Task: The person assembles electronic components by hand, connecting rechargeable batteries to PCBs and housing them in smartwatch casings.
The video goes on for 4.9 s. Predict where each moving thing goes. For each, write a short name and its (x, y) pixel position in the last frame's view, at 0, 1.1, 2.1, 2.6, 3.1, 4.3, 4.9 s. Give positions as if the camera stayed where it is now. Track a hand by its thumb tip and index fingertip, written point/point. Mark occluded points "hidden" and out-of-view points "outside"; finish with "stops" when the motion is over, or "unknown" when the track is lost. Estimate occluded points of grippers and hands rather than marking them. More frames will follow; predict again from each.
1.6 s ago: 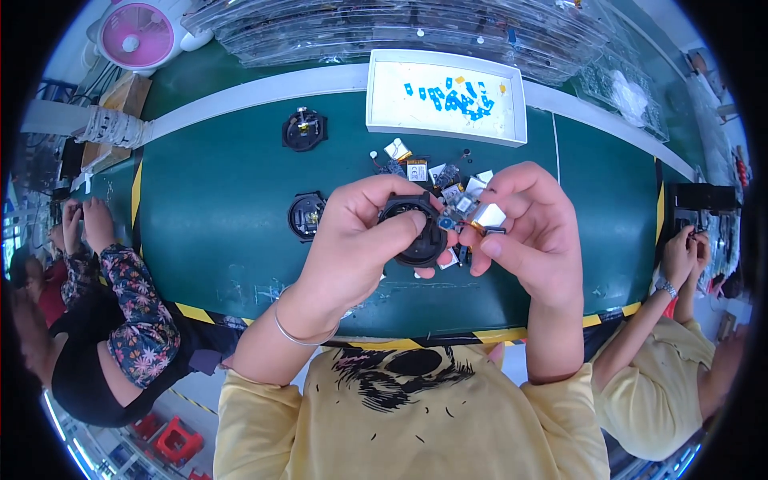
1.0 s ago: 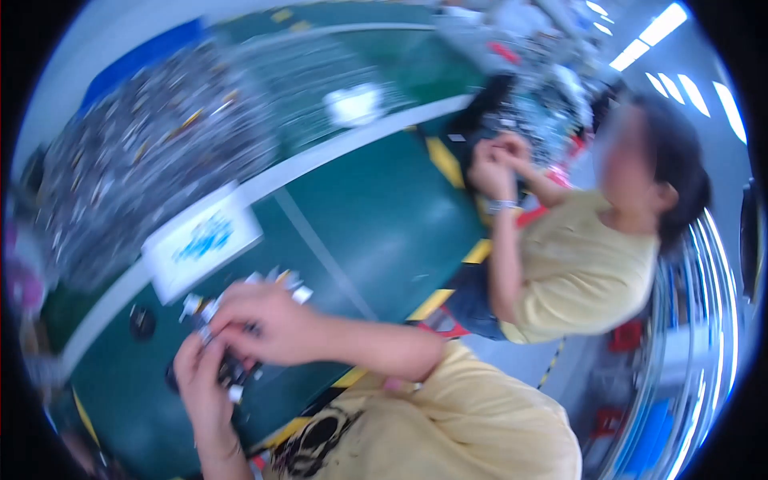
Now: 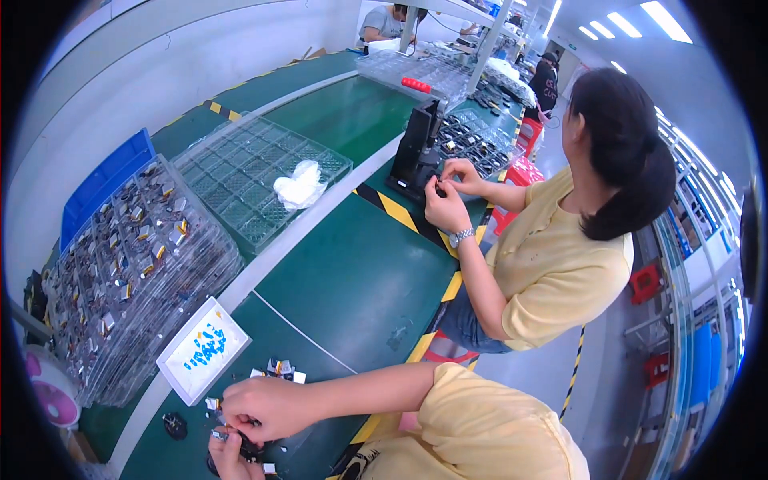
black round smartwatch casing: (246, 446) (227, 459) (235, 442) (224, 446) (227, 447) hidden (320, 334)
small PCB with wired silver battery: (220, 433) (212, 435) (265, 377) (242, 395) (236, 391) (342, 280) (342, 280)
small PCB with wired silver battery: hidden hidden hidden hidden hidden (249, 455) (258, 426)
left hand: (224, 435)/(226, 426) (221, 437)/(224, 423) (245, 436)/(234, 418) (229, 437)/(220, 417) (226, 428)/(225, 417) (258, 466)/(251, 464) (256, 429)/(255, 422)
right hand: (246, 428)/(249, 423) (240, 447)/(224, 438) (254, 418)/(242, 417) (255, 425)/(237, 423) (254, 424)/(233, 420) (317, 327)/(308, 322) (266, 419)/(252, 417)

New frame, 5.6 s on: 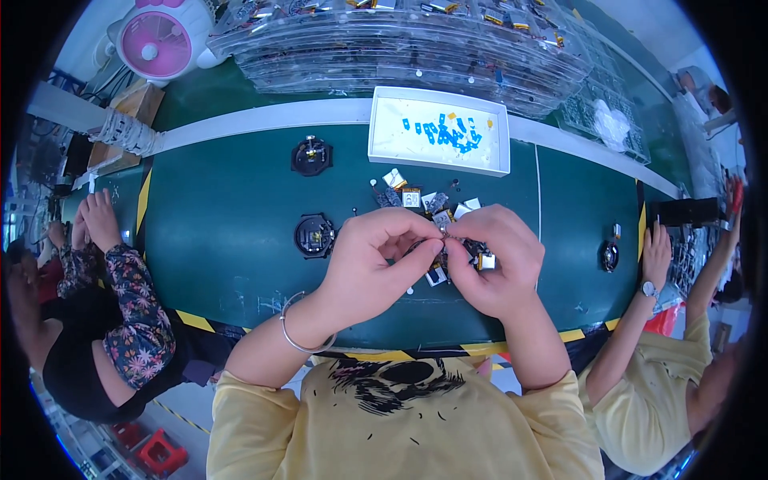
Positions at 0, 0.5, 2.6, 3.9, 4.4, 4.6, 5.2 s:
black round smartwatch casing: (314, 235) (314, 235) (418, 234) (404, 235) (409, 245) (410, 245) (418, 286)
small PCB with wired silver battery: (444, 234) (415, 234) (476, 256) (455, 246) (455, 238) (455, 234) (427, 259)
left hand: (431, 249)/(436, 241) (417, 228)/(399, 224) (420, 232)/(436, 212) (423, 230)/(430, 222) (412, 234)/(430, 225) (416, 234)/(429, 232) (411, 282)/(412, 257)
right hand: (457, 232)/(458, 227) (491, 184)/(492, 155) (466, 255)/(468, 242) (444, 248)/(448, 229) (454, 239)/(454, 222) (458, 236)/(460, 217) (434, 243)/(427, 229)

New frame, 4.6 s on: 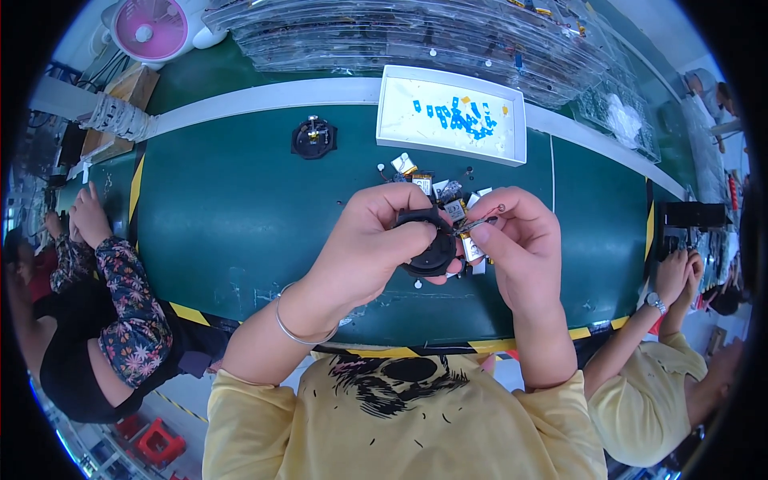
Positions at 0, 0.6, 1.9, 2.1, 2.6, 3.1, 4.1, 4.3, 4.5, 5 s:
black round smartwatch casing: (425, 241) (451, 289) (415, 258) (413, 280) (418, 255) (418, 262) (418, 251) (398, 227) (387, 223) (426, 244)
small PCB with wired silver battery: (473, 230) (471, 259) (462, 247) (450, 261) (452, 226) (448, 220) (424, 205) (404, 180) (397, 177) (429, 183)
left hand: (431, 228)/(444, 226) (421, 278)/(423, 251) (410, 252)/(416, 244) (403, 257)/(410, 251) (432, 216)/(430, 234) (438, 243)/(438, 237) (440, 235)/(444, 222) (420, 208)/(421, 204) (408, 196)/(413, 195) (430, 223)/(446, 198)
right hand: (476, 233)/(480, 212) (448, 238)/(442, 223) (439, 226)/(443, 222) (429, 233)/(432, 228) (471, 224)/(477, 211) (476, 226)/(483, 214) (480, 199)/(483, 191) (477, 124)/(473, 116) (494, 135)/(483, 120) (465, 229)/(470, 214)

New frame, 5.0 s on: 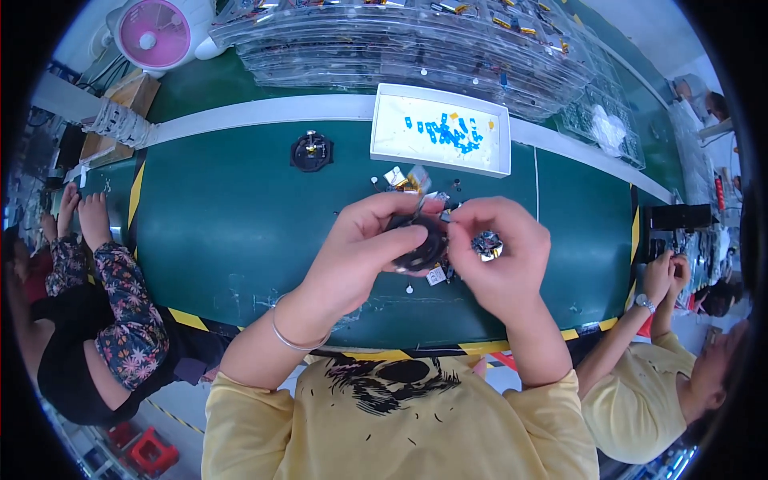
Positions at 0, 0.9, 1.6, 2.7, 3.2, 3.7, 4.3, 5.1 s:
black round smartwatch casing: (416, 242) (431, 252) (417, 231) (608, 231) stops
small PCB with wired silver battery: (419, 192) (472, 224) (426, 191) hidden (614, 252) stops
small PCB with wired silver battery: hidden (338, 227) hidden (354, 238) (368, 229) (409, 230) (446, 233) (460, 236)
left hand: (420, 227)/(434, 204) (425, 260)/(434, 222) (398, 225)/(410, 200) (333, 241)/(345, 234) (351, 228)/(364, 220) (387, 216)/(392, 222) (436, 245)/(443, 241) (440, 255)/(447, 253)
right hand: (453, 232)/(457, 218) (454, 239)/(458, 236) (451, 242)/(443, 225) (622, 235)/(627, 231) (514, 236)/(516, 232) (441, 234)/(437, 215) (457, 226)/(454, 216) (464, 236)/(464, 222)

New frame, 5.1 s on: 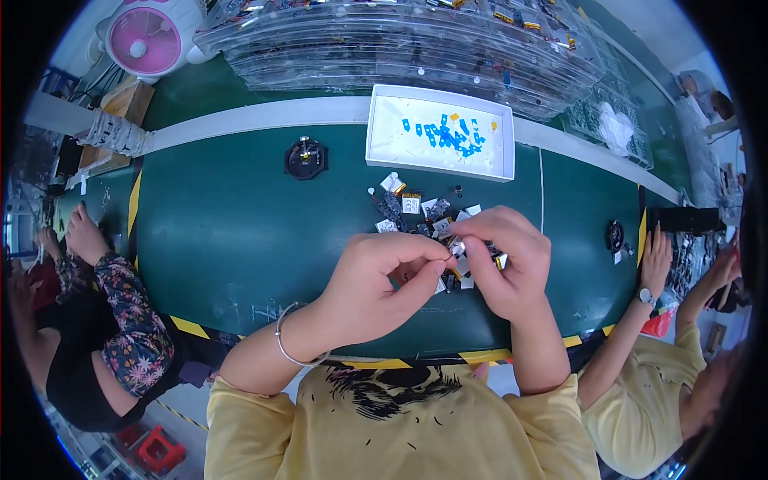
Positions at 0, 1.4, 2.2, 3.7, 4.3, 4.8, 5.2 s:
black round smartwatch casing: (306, 158) (295, 174) (360, 221) (346, 221) (357, 219) (339, 228) (391, 227)
small PCB with wired silver battery: (457, 248) (454, 240) (445, 243) hidden (431, 250) (429, 249) (472, 239)
left hand: (437, 266)/(444, 264) (306, 181)/(294, 160) (358, 217)/(365, 203) (358, 219)/(359, 200) (358, 207)/(371, 201) (345, 219)/(351, 207) (389, 224)/(407, 198)
right hand: (463, 246)/(463, 232) (452, 249)/(456, 233) (449, 255)/(450, 230) unknown

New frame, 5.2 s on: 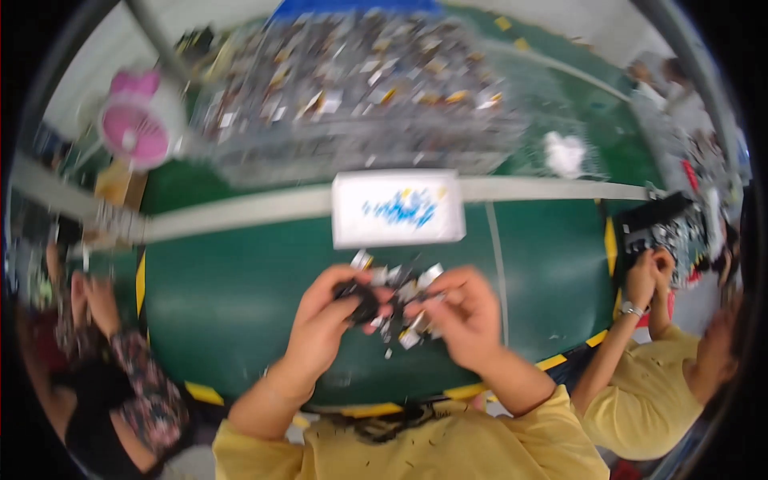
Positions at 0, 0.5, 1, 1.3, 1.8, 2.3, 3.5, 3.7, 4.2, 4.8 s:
black round smartwatch casing: (356, 301) (380, 322) (386, 331) (387, 331) (385, 331) (381, 323) (378, 341) (385, 345) (375, 325) (352, 315)
small PCB with wired silver battery: (422, 300) (415, 323) (428, 332) (429, 333) (422, 339) (415, 307) (398, 317) (386, 307) (367, 293) (338, 278)
left hand: (353, 300)/(366, 277) (379, 318)/(392, 293) (385, 327)/(399, 309) (387, 328)/(399, 308) (391, 331)/(401, 310) (383, 317)/(394, 307) (384, 330)/(390, 321) (394, 322)/(405, 320) (381, 307)/(385, 298) (351, 284)/(355, 284)
right hand: (425, 305)/(431, 289) (416, 325)/(411, 311) (420, 335)/(418, 322) (419, 339)/(417, 324) (418, 330)/(411, 325) (412, 318)/(407, 296) (421, 312)/(408, 306) (413, 312)/(399, 298) (402, 314)/(398, 312) (395, 271)/(389, 259)

